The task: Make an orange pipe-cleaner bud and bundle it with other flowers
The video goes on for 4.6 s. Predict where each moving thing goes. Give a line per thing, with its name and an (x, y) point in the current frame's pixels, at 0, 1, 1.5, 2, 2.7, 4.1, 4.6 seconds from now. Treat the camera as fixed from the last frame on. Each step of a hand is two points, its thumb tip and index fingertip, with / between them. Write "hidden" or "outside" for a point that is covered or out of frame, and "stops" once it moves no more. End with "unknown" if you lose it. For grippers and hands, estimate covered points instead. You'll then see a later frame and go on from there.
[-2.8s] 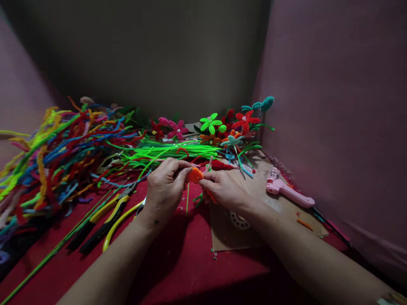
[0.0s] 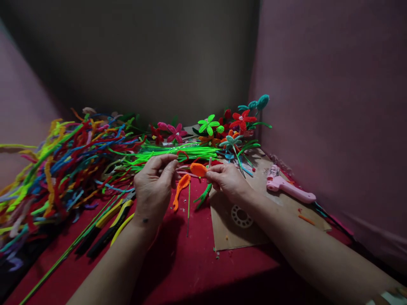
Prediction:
orange pipe-cleaner petal: (198, 170) (220, 159) (208, 154) (195, 166) (198, 168) (204, 163) (209, 160)
left hand: (177, 163)/(178, 160) (181, 163)/(178, 160) (186, 164)/(187, 171) (199, 172)/(200, 175) (202, 174)/(200, 178) (194, 169)/(195, 172) (180, 160)/(177, 171)
right hand: (205, 175)/(207, 181) (219, 168)/(216, 173) (211, 163)/(206, 162) (201, 170)/(204, 170) (198, 176)/(200, 177) (203, 172)/(203, 173) (206, 169)/(208, 170)

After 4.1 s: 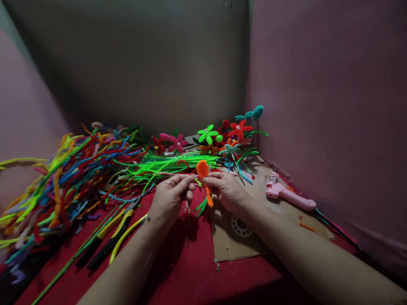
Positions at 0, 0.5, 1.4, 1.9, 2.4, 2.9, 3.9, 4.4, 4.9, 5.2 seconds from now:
orange pipe-cleaner petal: (203, 172) (208, 169) (212, 171) (214, 168) (211, 171) (203, 173) (194, 174) (203, 179) stops
left hand: (193, 177)/(194, 180) (180, 170)/(177, 180) (213, 191)/(212, 195) (217, 201)/(214, 199) (214, 192)/(213, 197) (206, 182)/(204, 181) (201, 185)/(202, 183) (207, 189)/(205, 191) (208, 190)/(207, 195) (206, 188)/(206, 191)
right hand: (202, 180)/(203, 181) (205, 177)/(207, 178) (206, 180)/(208, 177) (208, 176)/(209, 173) (204, 179)/(206, 176) (202, 182)/(203, 183) (199, 184)/(200, 187) (203, 182)/(200, 179) (204, 183)/(201, 178) (207, 184)/(202, 173)

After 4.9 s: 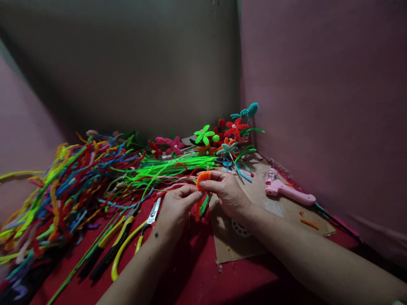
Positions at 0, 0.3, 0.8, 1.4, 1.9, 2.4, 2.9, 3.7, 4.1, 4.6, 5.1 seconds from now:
orange pipe-cleaner petal: (202, 180) (201, 180) (201, 179) (191, 175) (195, 178) (204, 185) (205, 187) (200, 183) (200, 182) (186, 176) (188, 178)
pink hot glue gun: (282, 188) (282, 188) (282, 188) (282, 188) (282, 188) (282, 188) (282, 188) (280, 187) (279, 183) (238, 151) (228, 168)
left hand: (206, 192)/(206, 197) (204, 191)/(204, 193) (196, 188)/(197, 190) (193, 187)/(193, 193) (198, 190)/(195, 193) (205, 196)/(200, 205) (206, 198)/(202, 206) (204, 193)/(199, 198) (204, 192)/(200, 196) (193, 184)/(192, 187) (193, 185)/(192, 191)
right hand: (202, 186)/(198, 181) (205, 187)/(199, 176) (203, 182)/(200, 169) (202, 178)/(201, 170) (231, 165)/(233, 170) (210, 182)/(212, 181) (213, 185)/(213, 185) (288, 191)/(280, 180) (283, 189)/(278, 178) (243, 162)/(236, 167) (233, 176)/(226, 184)

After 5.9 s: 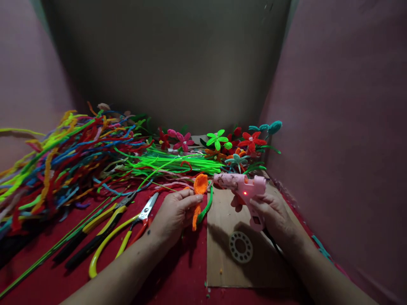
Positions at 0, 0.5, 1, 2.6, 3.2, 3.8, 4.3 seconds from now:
pink hot glue gun: (245, 188) (245, 192) (248, 193) stops
right hand: (247, 198)/(237, 205) (248, 203)/(235, 206) (247, 208)/(238, 203) (243, 205)/(230, 188) (245, 205)/(230, 184) stops

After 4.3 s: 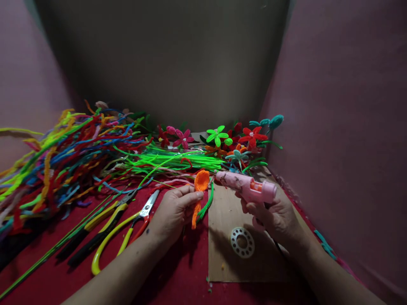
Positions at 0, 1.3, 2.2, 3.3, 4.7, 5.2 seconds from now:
pink hot glue gun: (250, 190) (250, 190) (247, 194) (246, 196) stops
right hand: (246, 204)/(231, 179) (243, 203)/(229, 180) (243, 204)/(224, 185) (244, 206)/(224, 187) (244, 214)/(223, 189) (243, 211)/(224, 189)

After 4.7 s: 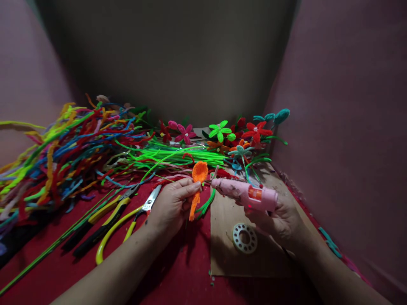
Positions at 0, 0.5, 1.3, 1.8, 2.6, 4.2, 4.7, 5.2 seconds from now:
orange pipe-cleaner petal: (200, 175) (200, 175) (200, 175) (200, 175) (200, 175) (206, 182) stops
pink hot glue gun: (249, 195) (249, 194) (249, 195) (250, 196) (250, 196) hidden (257, 189) hidden
left hand: (203, 184)/(204, 184) (203, 186)/(203, 186) (202, 186)/(203, 187) (202, 185)/(201, 187) (202, 186)/(202, 188) (209, 191)/(200, 204) stops

